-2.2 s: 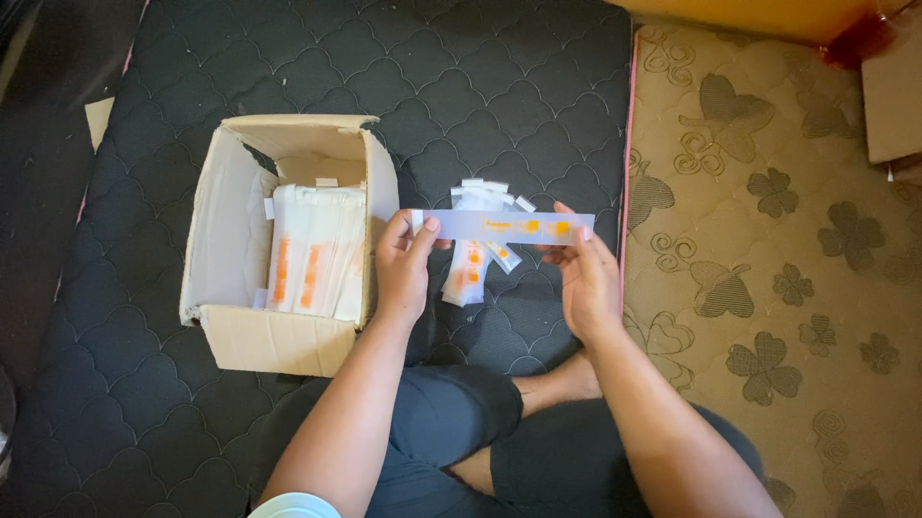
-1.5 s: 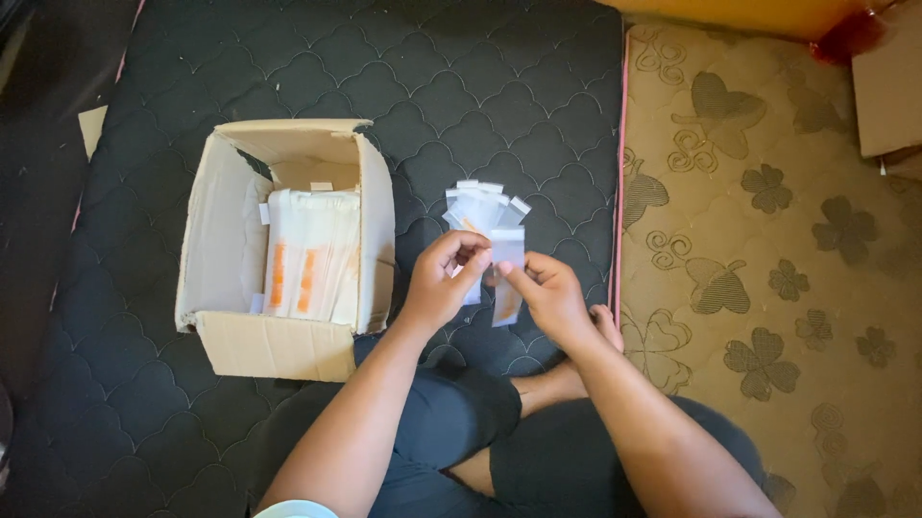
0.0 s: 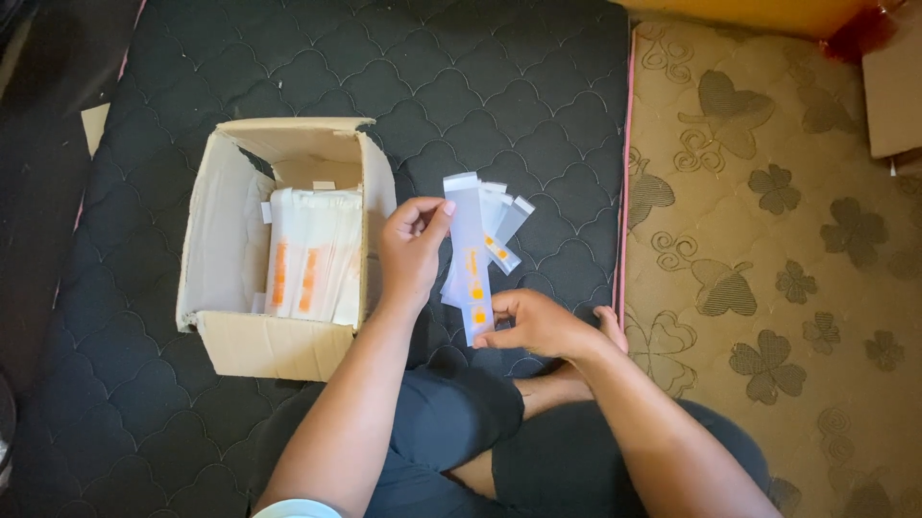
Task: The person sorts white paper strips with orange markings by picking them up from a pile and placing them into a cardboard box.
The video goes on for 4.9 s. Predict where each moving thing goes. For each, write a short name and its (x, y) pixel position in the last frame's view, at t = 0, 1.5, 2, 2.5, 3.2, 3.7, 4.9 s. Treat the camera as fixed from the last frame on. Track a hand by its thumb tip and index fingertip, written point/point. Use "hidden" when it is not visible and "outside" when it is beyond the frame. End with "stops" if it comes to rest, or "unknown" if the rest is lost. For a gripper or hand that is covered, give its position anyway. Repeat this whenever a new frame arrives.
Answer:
translucent white strip with orange markings: (470, 259) (470, 260) (470, 249) (483, 222) (471, 242) stops
narrow white strip with orange markings: (496, 249) (496, 249) (496, 249) (491, 249) (487, 249) (514, 221) (482, 245)
left hand: (451, 204)/(451, 202) (452, 207)/(452, 204) (452, 209)/(452, 202) (476, 257)/(470, 249) (465, 260)/(456, 253) (463, 260)/(454, 252) (262, 255)/(264, 256)
right hand: (476, 349)/(467, 330) (475, 350)/(466, 330) (485, 287)/(484, 268) (487, 241)/(491, 219) (505, 273)/(503, 244) (543, 251)/(531, 230) (287, 263)/(279, 247)

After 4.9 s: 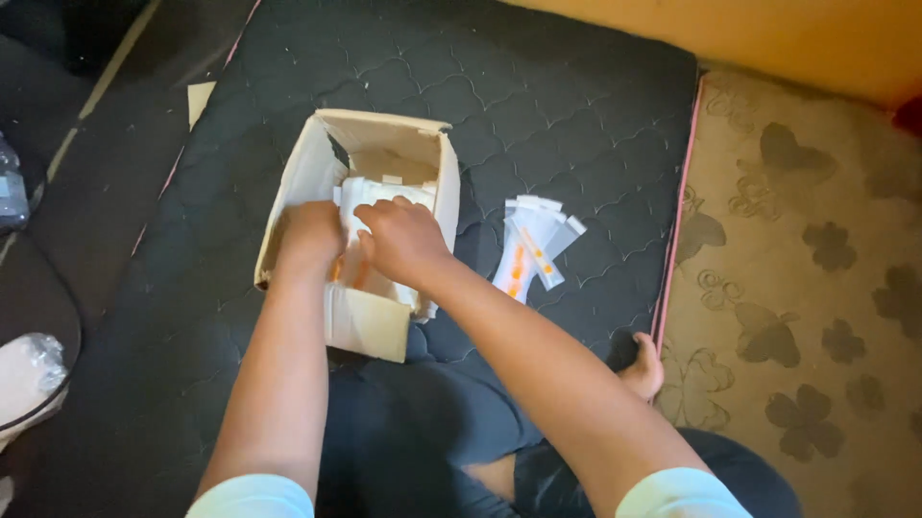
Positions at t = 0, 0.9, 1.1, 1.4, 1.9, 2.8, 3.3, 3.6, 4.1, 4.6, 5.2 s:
translucent white strip with orange markings: hidden (354, 204) (346, 147) (487, 211) (547, 244) (590, 272) (579, 256) (557, 241) (552, 237) (549, 233) (545, 231)
left hand: (332, 230)/(332, 232) (338, 216)/(332, 226) (367, 184)/(368, 174) (492, 215)/(498, 227) (524, 242)/(511, 209) (565, 265)/(560, 265) (541, 250)/(537, 251) (520, 238)/(517, 238) (515, 232)/(510, 233) (510, 226)/(503, 228) (507, 224)/(500, 224)
right hand: (365, 236)/(359, 221) (383, 219)/(374, 213) (447, 212)/(442, 188) (528, 269)/(523, 266) (611, 269)/(606, 279) (565, 257)/(555, 273) (591, 246)/(574, 257) (627, 251)/(606, 233) (638, 255)/(615, 228) (634, 251)/(610, 221) (633, 251)/(607, 220)

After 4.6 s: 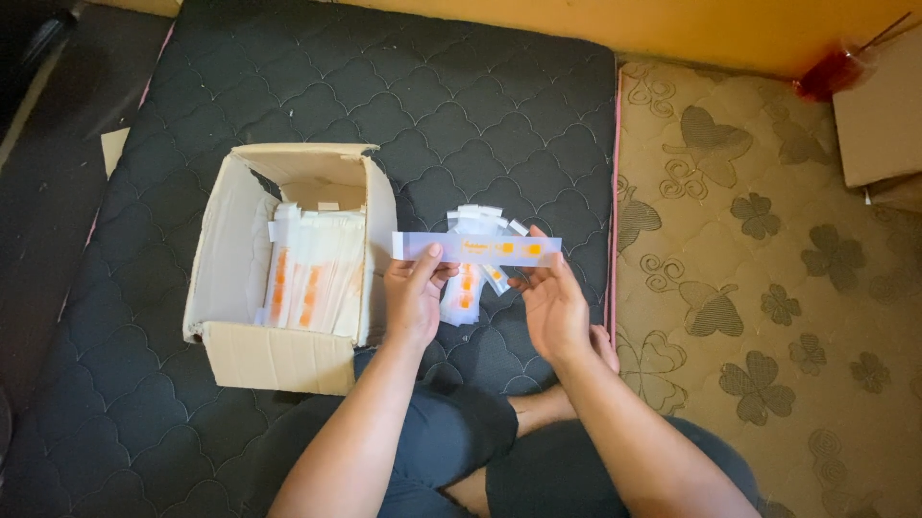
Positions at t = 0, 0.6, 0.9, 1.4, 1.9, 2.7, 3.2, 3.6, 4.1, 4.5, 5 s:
translucent white strip with orange markings: (477, 249) (472, 247) (470, 247) (469, 247) (470, 246) (470, 247) (469, 247) (468, 246) (448, 249) (483, 269) (488, 291)
left hand: (438, 246)/(433, 249) (434, 245)/(428, 245) (433, 243)/(427, 243) (430, 241)/(426, 242) (432, 242)/(426, 243) (432, 241)/(428, 243) (433, 243)/(429, 245) (432, 243)/(428, 241) (445, 247)/(442, 246) (485, 272)/(483, 275) (478, 271)/(482, 270)
right hand: (558, 257)/(534, 229) (557, 256)/(532, 228) (556, 256)/(531, 227) (553, 259)/(528, 227) (554, 260)/(529, 227) (553, 259)/(530, 226) (554, 258)/(531, 226) (552, 258)/(529, 226) (528, 263)/(540, 231) (484, 290)/(489, 293) (492, 281)/(496, 290)

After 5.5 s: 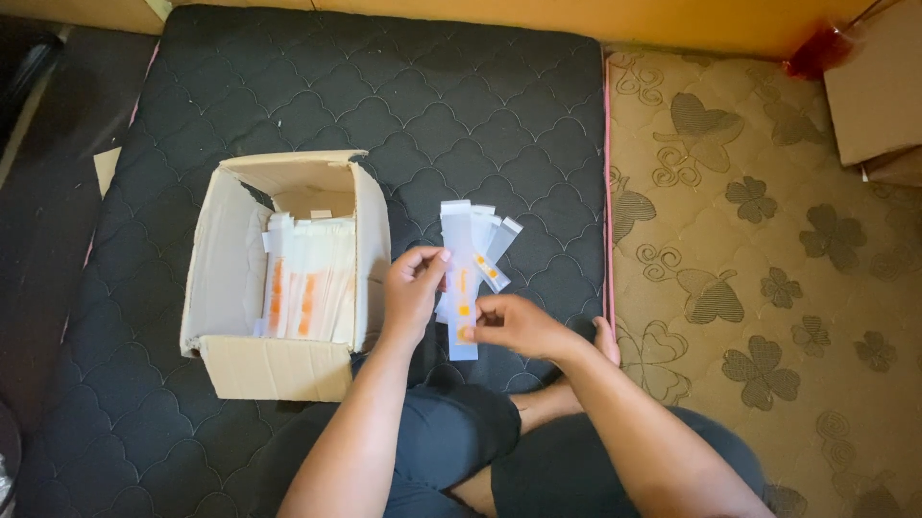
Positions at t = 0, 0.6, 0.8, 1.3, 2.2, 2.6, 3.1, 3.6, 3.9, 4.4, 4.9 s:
translucent white strip with orange markings: (460, 281) (456, 276) (457, 276) (455, 278) (461, 285) (462, 284) (462, 283) (491, 267) (542, 263) (518, 269) (520, 244)
left hand: (446, 253)/(451, 253) (440, 250)/(444, 249) (441, 251)/(446, 250) (440, 251)/(444, 250) (441, 251)/(447, 254) (443, 252)/(448, 254) (445, 252)/(449, 254) (460, 265)/(470, 238) (467, 261)/(480, 272) (485, 273)/(489, 273) (437, 248)/(443, 245)
right hand: (462, 333)/(466, 333) (460, 356)/(467, 349) (459, 358)/(467, 350) (460, 362)/(471, 351) (471, 375)/(474, 364) (473, 376)/(475, 365) (474, 371)/(476, 357) (450, 318)/(450, 315) (515, 257)/(508, 243) (492, 274)/(487, 257) (547, 245)/(534, 243)

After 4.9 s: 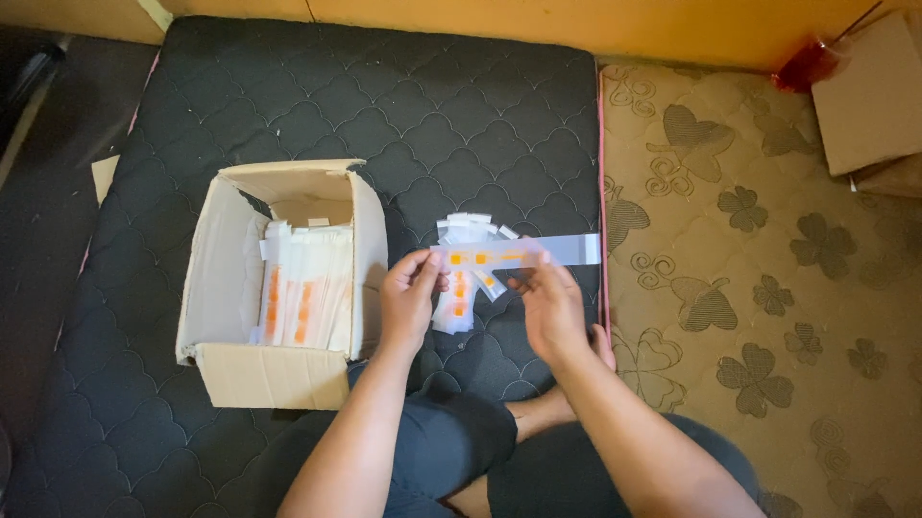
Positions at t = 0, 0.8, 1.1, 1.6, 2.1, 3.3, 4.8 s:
translucent white strip with orange markings: (516, 253) (502, 255) (503, 254) (502, 254) (502, 254) (504, 251) (507, 278)
left hand: (434, 257)/(440, 254) (419, 250)/(427, 253) (420, 249)/(428, 252) (419, 249)/(427, 248) (420, 249)/(426, 248) (421, 256)/(409, 229) (481, 283)/(481, 280)
right hand: (542, 254)/(530, 252) (558, 255)/(540, 238) (558, 256)/(540, 239) (556, 255)/(538, 238) (557, 253)/(539, 235) (558, 253)/(541, 233) (489, 281)/(476, 264)

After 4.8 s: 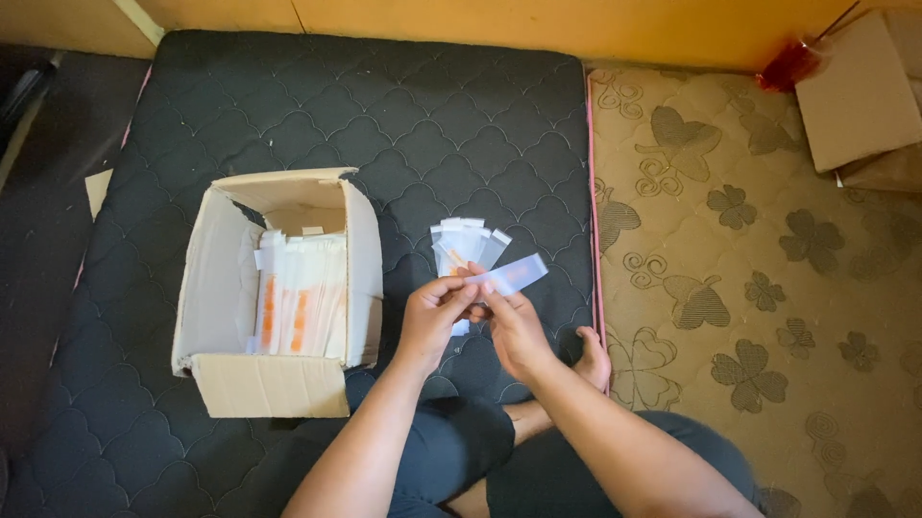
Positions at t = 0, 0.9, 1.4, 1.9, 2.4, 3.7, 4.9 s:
translucent white strip with orange markings: (500, 281) (506, 260) (495, 254) stops
left hand: (474, 287)/(474, 283) (426, 263)/(429, 258) (409, 255)/(416, 254) stops
right hand: (482, 283)/(468, 267) (538, 256)/(515, 235) (556, 250)/(533, 229) stops

